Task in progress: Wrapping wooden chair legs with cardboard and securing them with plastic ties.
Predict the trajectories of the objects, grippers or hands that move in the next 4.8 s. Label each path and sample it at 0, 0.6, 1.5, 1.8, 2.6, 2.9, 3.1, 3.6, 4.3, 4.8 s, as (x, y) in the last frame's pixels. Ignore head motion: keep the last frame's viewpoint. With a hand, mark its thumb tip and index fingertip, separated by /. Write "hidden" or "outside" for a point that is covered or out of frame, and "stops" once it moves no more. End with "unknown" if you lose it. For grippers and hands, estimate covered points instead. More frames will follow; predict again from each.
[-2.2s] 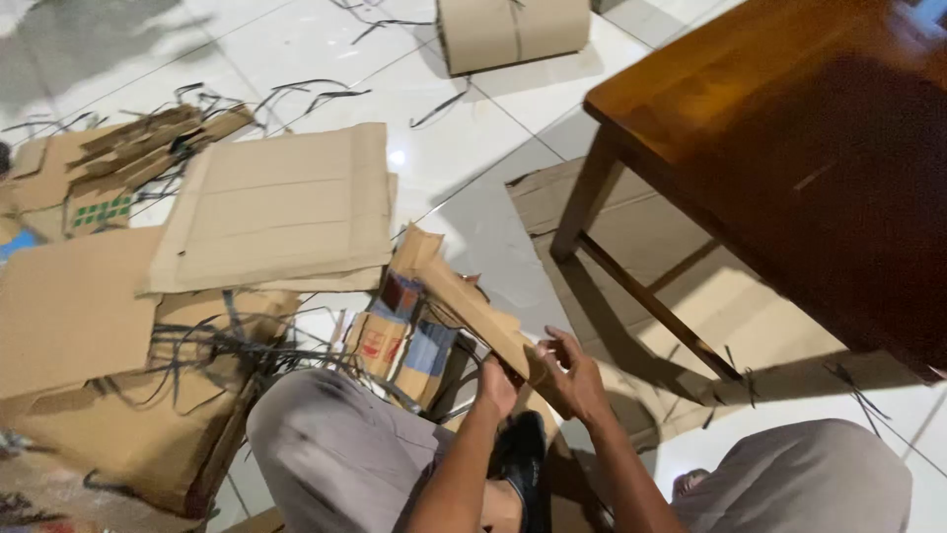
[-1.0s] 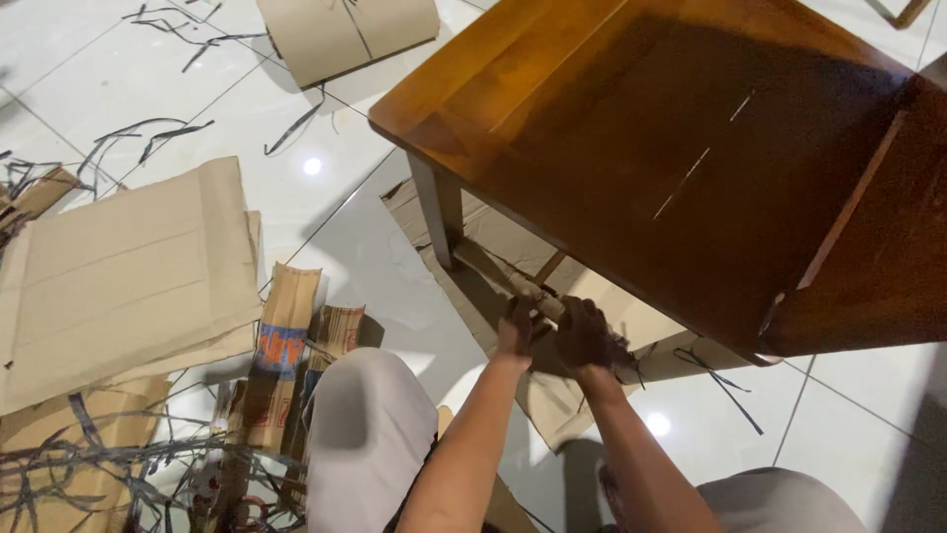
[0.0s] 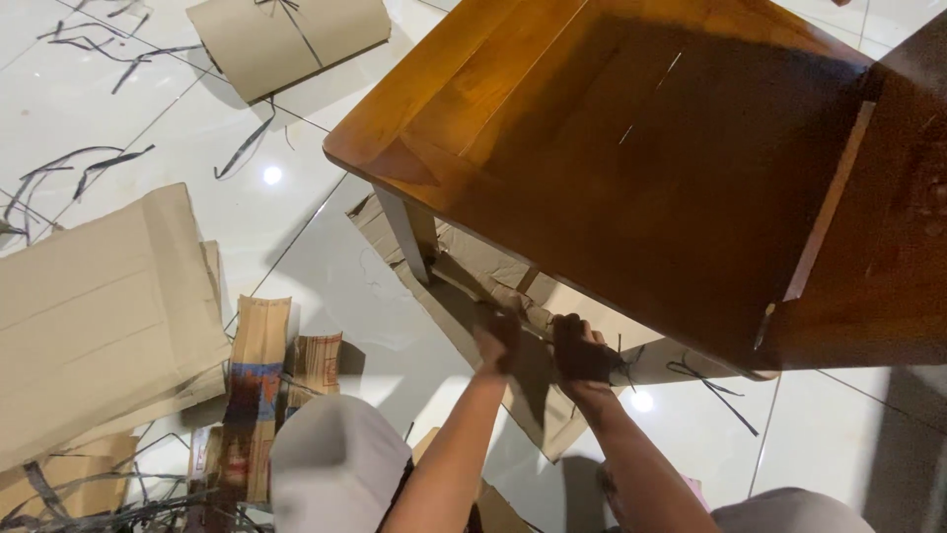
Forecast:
folded brown cardboard strip: (533, 315) (535, 306) (538, 300) (539, 302) (544, 318) (546, 326) (542, 327) (548, 328) (546, 329) (540, 329)
left hand: (513, 324)/(492, 319) (508, 306)/(513, 292) (530, 316)/(532, 277) (531, 313)/(528, 284) (530, 323)/(516, 305) (536, 329)/(523, 295) (533, 331)/(513, 319) (526, 311)/(530, 292) (534, 334)/(523, 318) (524, 346)/(517, 313)
right hand: (549, 341)/(561, 325) (561, 335)/(571, 323) (562, 335)/(565, 318) (569, 308)/(554, 319) (585, 332)/(581, 323) (573, 353)/(578, 347) (568, 346)/(573, 328) (568, 328)/(575, 322) (565, 338)/(572, 332) (567, 350)/(576, 351)

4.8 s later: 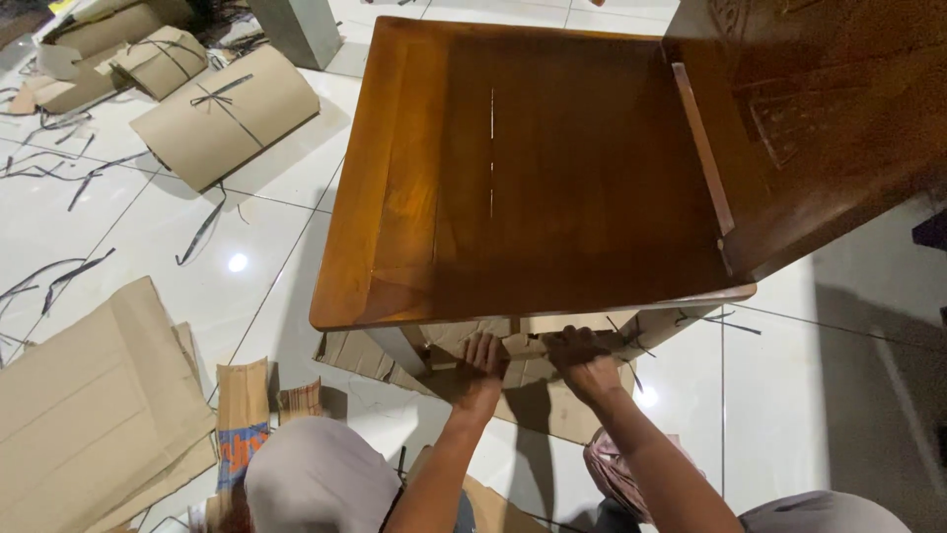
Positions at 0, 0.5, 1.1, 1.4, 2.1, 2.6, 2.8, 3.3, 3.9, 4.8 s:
folded brown cardboard strip: (524, 346) (517, 342) (518, 342) (516, 346) (511, 368) (469, 448) stops
left hand: (512, 365)/(499, 336) (504, 350)/(493, 345) (504, 359)/(503, 331) (508, 354)/(494, 347) (498, 380)/(488, 343) (422, 439)/(416, 425) (393, 484)/(385, 470) outside outside outside
right hand: (553, 360)/(561, 359) (548, 358)/(550, 349) (547, 361)/(539, 337) (544, 362)/(541, 341) (539, 382)/(539, 329) (436, 439)/(437, 408) (399, 481)/(395, 463) outside/(393, 520) outside outside

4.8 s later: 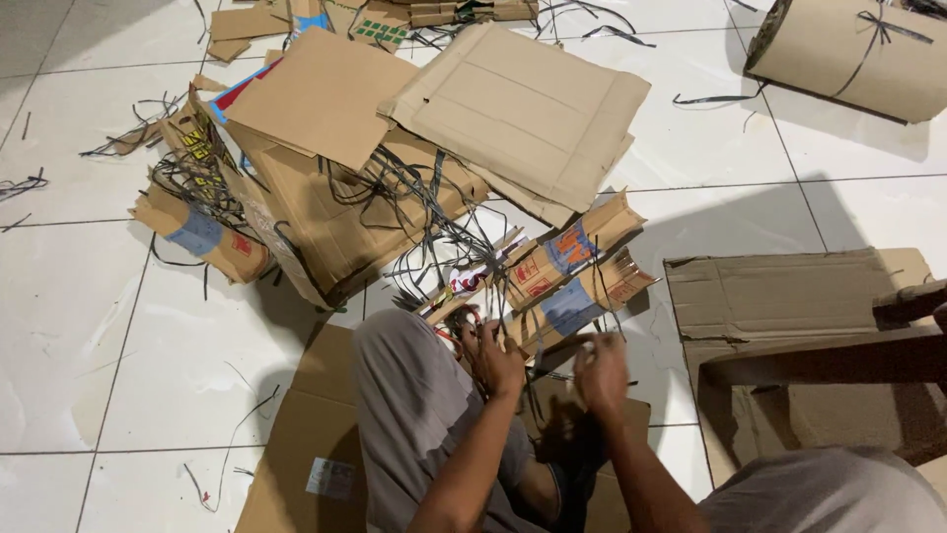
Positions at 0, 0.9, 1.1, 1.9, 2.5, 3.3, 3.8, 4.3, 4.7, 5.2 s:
folded brown cardboard strip: (772, 419) (772, 419) (772, 419) (772, 419) (865, 478) (866, 459) (845, 450) (856, 445) (841, 448) (869, 451)
black plastic tie: (555, 363) (546, 355) (554, 353) (732, 437) outside outside outside outside outside outside
left hand: (509, 338)/(500, 325) (541, 323)/(546, 329) (546, 323)/(548, 327) (714, 459)/(719, 451) outside outside outside outside (869, 530)/outside outside
right hand: (583, 353)/(580, 344) (547, 364)/(544, 366) (562, 362)/(560, 376) (733, 453)/(727, 453) outside outside outside outside outside outside

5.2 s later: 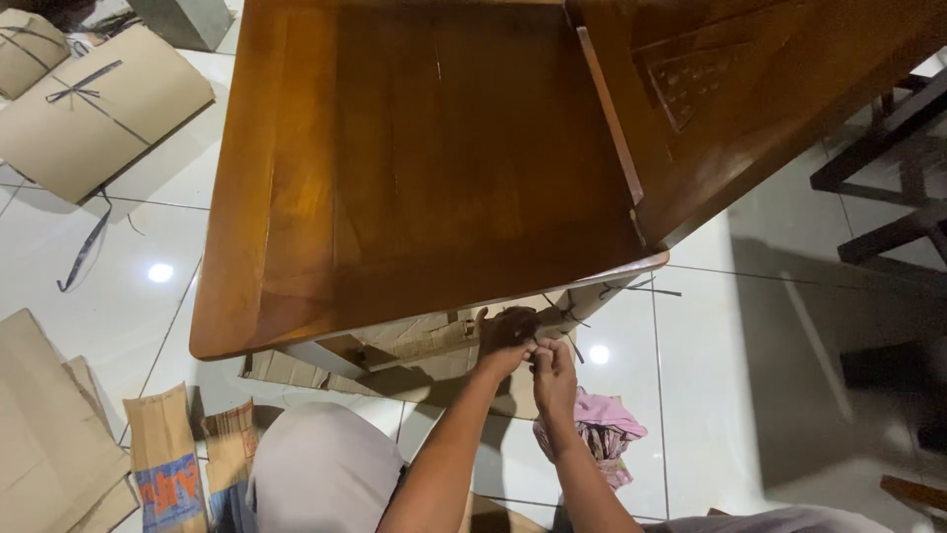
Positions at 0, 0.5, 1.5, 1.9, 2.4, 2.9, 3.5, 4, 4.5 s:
black plastic tie: (533, 343) (533, 351) (534, 332) (536, 329) (541, 326) (531, 328) (535, 330) (534, 328) (524, 332)
left hand: (538, 335)/(537, 326) (538, 337)/(536, 332) (533, 334)/(538, 330) (532, 330)/(537, 329) (530, 326)/(530, 334) (527, 317)/(529, 317) (531, 324)/(530, 324) (527, 318)/(527, 327) (505, 303)/(504, 308)
right hand: (541, 349)/(537, 341) (539, 356)/(535, 347) (546, 343)/(543, 342) (544, 335)/(549, 343) (547, 331)/(552, 338) (540, 335)/(537, 344) (539, 332)/(538, 337) (540, 319)/(542, 318) (532, 349)/(535, 359)

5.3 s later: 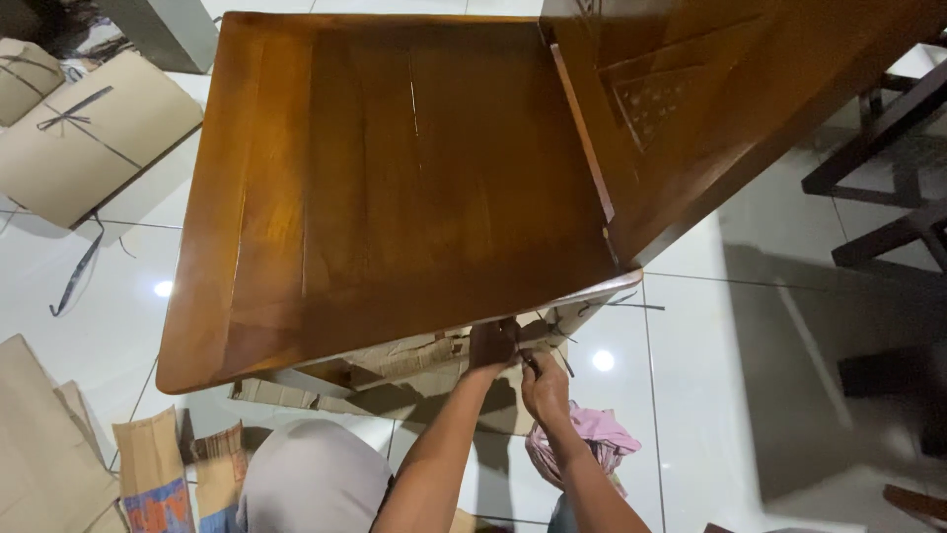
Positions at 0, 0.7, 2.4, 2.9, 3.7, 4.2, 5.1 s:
folded brown cardboard strip: (444, 352) (440, 358) (442, 361) (441, 364) (440, 365) (445, 362) (462, 361)
left hand: (518, 341)/(515, 335) (524, 336)/(523, 337) (522, 344)/(522, 344) (514, 341)/(512, 338) (516, 342)/(516, 342) (517, 337)/(516, 337) (487, 362)/(488, 348)
right hand: (525, 368)/(525, 363) (526, 350)/(527, 358) (531, 355)/(531, 359) (525, 351)/(526, 350) (524, 352)/(525, 352) (524, 365)/(527, 364) (516, 391)/(518, 398)

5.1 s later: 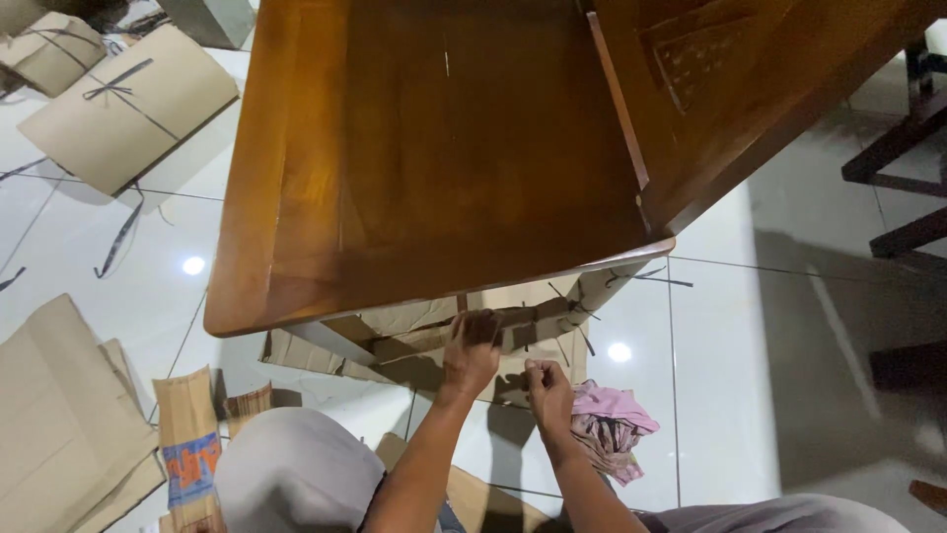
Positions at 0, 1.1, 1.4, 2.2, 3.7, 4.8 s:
folded brown cardboard strip: (473, 330) (462, 338) (459, 338) (461, 329) (469, 372) (469, 372)
left hand: (498, 333)/(499, 319) (500, 370)/(497, 323) (490, 355)/(489, 325) (481, 333)/(486, 318) (465, 432)/(481, 416) outside
right hand: (525, 362)/(528, 370) (486, 357)/(486, 342) (484, 354)/(486, 340) (502, 396)/(499, 398) (479, 463)/(484, 458) outside

